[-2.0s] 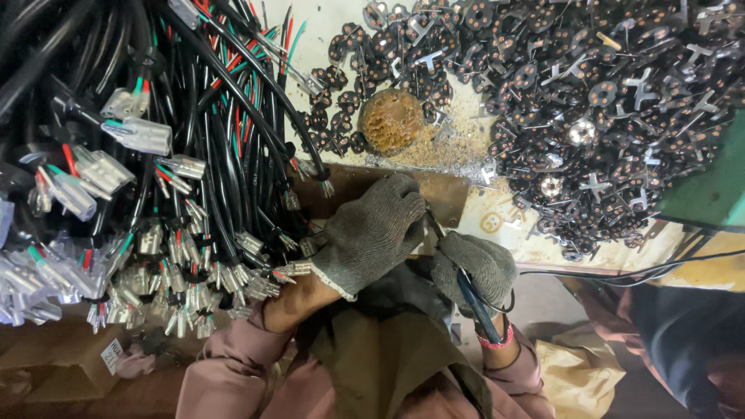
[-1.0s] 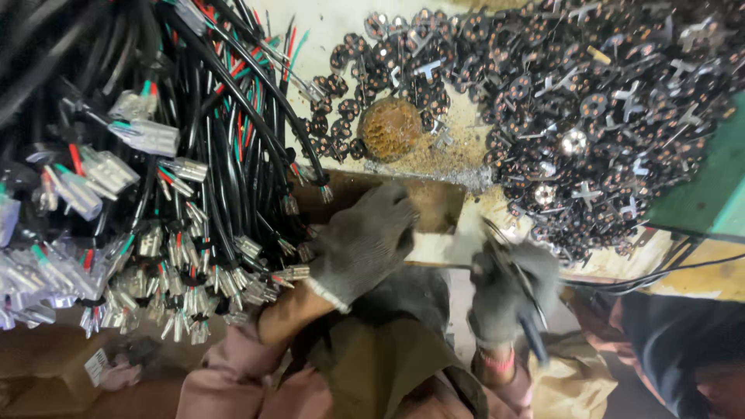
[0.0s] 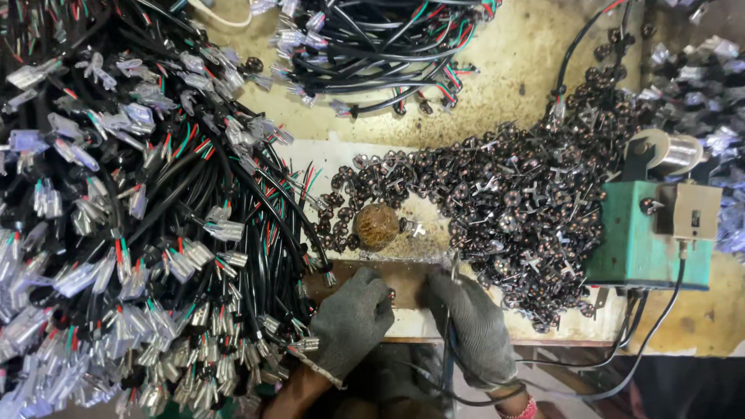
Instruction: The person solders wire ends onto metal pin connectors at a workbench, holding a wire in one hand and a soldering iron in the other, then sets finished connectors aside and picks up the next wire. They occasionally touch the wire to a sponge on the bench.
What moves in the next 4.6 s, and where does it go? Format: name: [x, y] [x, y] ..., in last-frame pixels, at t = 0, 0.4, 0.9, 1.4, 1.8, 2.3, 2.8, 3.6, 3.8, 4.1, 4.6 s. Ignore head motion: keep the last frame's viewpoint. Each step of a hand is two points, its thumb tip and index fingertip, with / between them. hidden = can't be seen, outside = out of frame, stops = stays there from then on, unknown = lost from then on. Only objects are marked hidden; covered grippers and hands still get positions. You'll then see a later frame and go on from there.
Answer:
blue-handled soldering iron: [449, 326] [465, 317] [477, 347] [484, 329] [501, 325] [477, 326] [531, 347] [467, 350] [458, 344] [461, 348] [467, 360]
black cable with red and green wires: hidden hidden hidden hidden hidden hidden [424, 356] [390, 329] [395, 331] [394, 327] [407, 327]
round black pin connector: [390, 294] [390, 293] [412, 299] hidden hidden hidden hidden hidden hidden hidden hidden
left hand: [387, 305]/[384, 298] [385, 304]/[380, 297] [405, 315]/[402, 308] [398, 341]/[398, 322] [398, 287]/[390, 265] [319, 268]/[307, 253] [377, 375]/[384, 342] [392, 335]/[396, 325] [396, 340]/[400, 324] [393, 334]/[393, 325] [396, 337]/[395, 318]
right hand: [430, 300]/[433, 279] [443, 291]/[448, 271] [464, 322]/[464, 323] [441, 308]/[453, 304] [466, 306]/[459, 313] [462, 291]/[470, 286] [480, 322]/[485, 308] [430, 328]/[441, 312] [414, 332]/[445, 308] [413, 333]/[443, 311] [412, 341]/[436, 320]

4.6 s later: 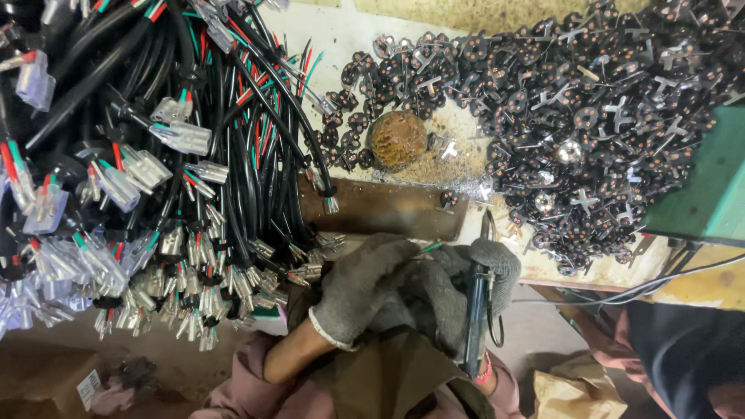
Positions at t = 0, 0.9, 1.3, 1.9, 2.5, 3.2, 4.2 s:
blue-handled soldering iron: [480, 291] [486, 287] [494, 282] [473, 263] [469, 301] [463, 304] [462, 300]
black cable with red and green wires: [419, 254] [414, 264] [419, 249] [408, 225] [404, 220] hidden hidden
round black pin connector: [448, 199] [448, 199] [448, 199] [438, 208] [418, 210] stops
left hand: [407, 265]/[409, 245] [408, 271]/[409, 263] [413, 253]/[412, 245] [410, 227]/[402, 221] [410, 234]/[401, 230] [413, 252]/[412, 231] [419, 239]/[413, 227]
right hand: [422, 266]/[451, 247] [433, 264]/[451, 247] [443, 256]/[487, 240] [442, 226]/[469, 215] [447, 284]/[458, 268] [438, 288]/[450, 269] [437, 285]/[447, 268]

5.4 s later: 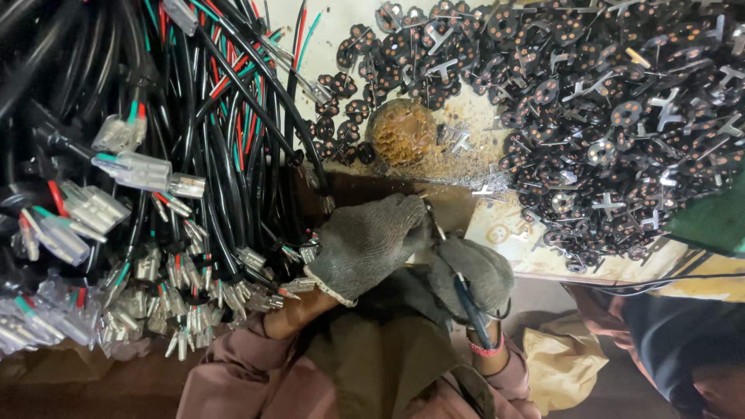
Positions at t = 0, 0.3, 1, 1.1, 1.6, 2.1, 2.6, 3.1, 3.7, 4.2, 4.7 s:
blue-handled soldering iron: [461, 286] [462, 286] [459, 285] [443, 289] [474, 276] [491, 267] [484, 270] [495, 273] [467, 268] [470, 265] [472, 263]
black cable with red and green wires: hidden hidden hidden hidden [417, 240] [420, 237] [432, 232] [364, 122] [424, 234] [437, 252] [425, 220]
round black pin connector: [423, 201] [423, 200] [419, 206] [418, 207] [423, 207] [426, 215] [436, 211] [347, 101] [432, 208] stops
left hand: [423, 232]/[414, 222] [420, 226]/[413, 219] [419, 224]/[409, 217] [417, 225]/[407, 217] [424, 226]/[412, 215] [418, 259]/[419, 246] [431, 245]/[433, 240] [384, 166]/[381, 153] [414, 238]/[421, 220] [430, 254]/[435, 239] [420, 229]/[415, 210]
right hand: [435, 271]/[450, 251] [433, 263]/[446, 250] [423, 268]/[435, 252] [406, 268]/[419, 251] [482, 260]/[474, 237] [438, 247]/[440, 246] [443, 237]/[420, 235] [467, 238]/[500, 243] [436, 230]/[461, 220] [427, 254]/[462, 216] [434, 231]/[459, 216]

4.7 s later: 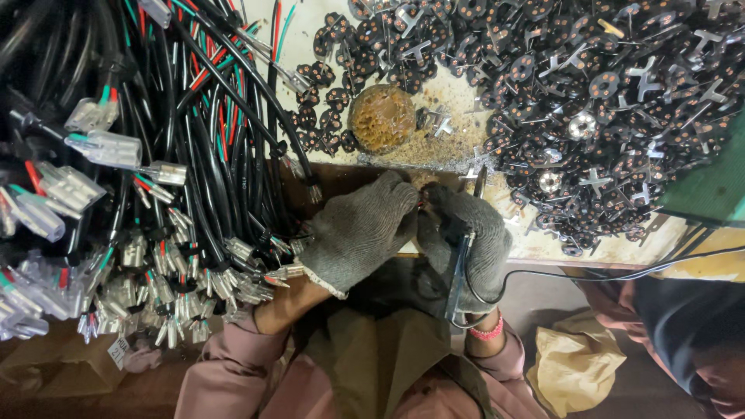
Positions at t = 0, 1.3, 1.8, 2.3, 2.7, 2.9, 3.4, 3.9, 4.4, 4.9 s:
blue-handled soldering iron: [464, 250] [455, 280] [458, 283] [461, 284] [462, 276] [465, 278] [471, 277] [505, 244] [466, 269] [445, 257]
round black pin connector: [423, 203] hidden hidden hidden hidden hidden hidden [402, 194] stops
left hand: [412, 220]/[406, 200] [416, 219]/[412, 204] [417, 226]/[413, 207] [410, 232]/[405, 220] [417, 218]/[411, 210] [420, 220]/[412, 211] [420, 223]/[412, 214] [397, 207]/[393, 198] [401, 212]/[394, 202] [398, 207]/[395, 199]
right hand: [426, 221]/[449, 204] [426, 265]/[446, 244] [436, 262]/[447, 245] [439, 263]/[449, 247] [440, 261]/[449, 246] [441, 259]/[450, 245] [455, 255]/[462, 243] [459, 187]/[461, 184] [458, 217]/[464, 204] [444, 225]/[443, 199]

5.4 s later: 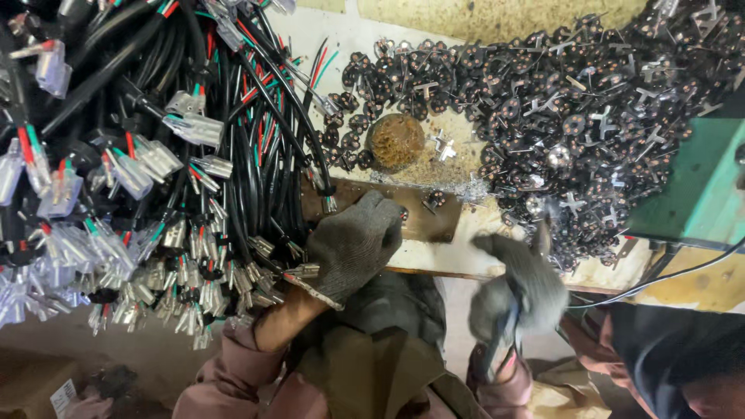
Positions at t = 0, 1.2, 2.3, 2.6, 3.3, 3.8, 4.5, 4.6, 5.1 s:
blue-handled soldering iron: [518, 303] [510, 260] [549, 293] [530, 312] [475, 281] [471, 281] [484, 294] [467, 296] [475, 288]
black cable with red and green wires: hidden hidden [445, 271] [408, 252] [412, 260] [412, 260] [409, 265] [398, 255] [417, 270]
left hand: [396, 223]/[392, 223] [342, 273]/[349, 261] [406, 292]/[413, 274] [407, 262]/[406, 257] [402, 273]/[402, 256] [398, 270]/[397, 255] [405, 267]/[400, 258] [398, 264]/[396, 257] [408, 275]/[404, 268]
right hand: [495, 245]/[504, 238] [466, 229]/[478, 209] [496, 248]/[497, 240] [467, 274]/[468, 277] [423, 264]/[434, 246] [420, 264]/[436, 248] [428, 273]/[427, 263] [426, 275]/[430, 265] [435, 260]/[473, 246]

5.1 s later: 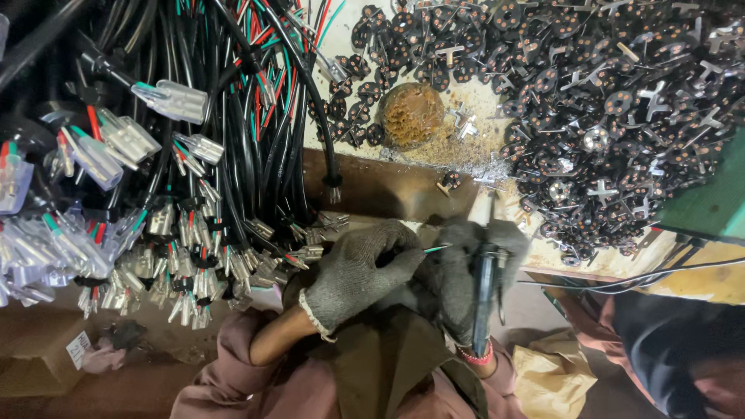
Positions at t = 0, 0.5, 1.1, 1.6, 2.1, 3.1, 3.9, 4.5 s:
blue-handled soldering iron: [487, 274] [495, 268] [470, 250] [454, 253] [466, 283] [461, 286] [464, 279] [452, 284]
black cable with red and green wires: [426, 251] [430, 244] [379, 149] [404, 206] [409, 207] hidden hidden hidden
round black pin connector: [448, 182] [448, 182] [445, 186] [422, 195] stops
left hand: [416, 257]/[412, 249] [420, 252]/[422, 242] [407, 151]/[389, 148] [412, 220]/[401, 207] [411, 222]/[397, 213] [420, 225]/[408, 220] [418, 225]/[413, 214] [421, 225]/[415, 218]
right hand: [445, 241]/[488, 229] [444, 251]/[494, 230] [436, 211]/[476, 205] [424, 219]/[458, 208] [445, 270]/[459, 251] [437, 268]/[452, 253] [436, 261]/[451, 248] [434, 270]/[449, 254]

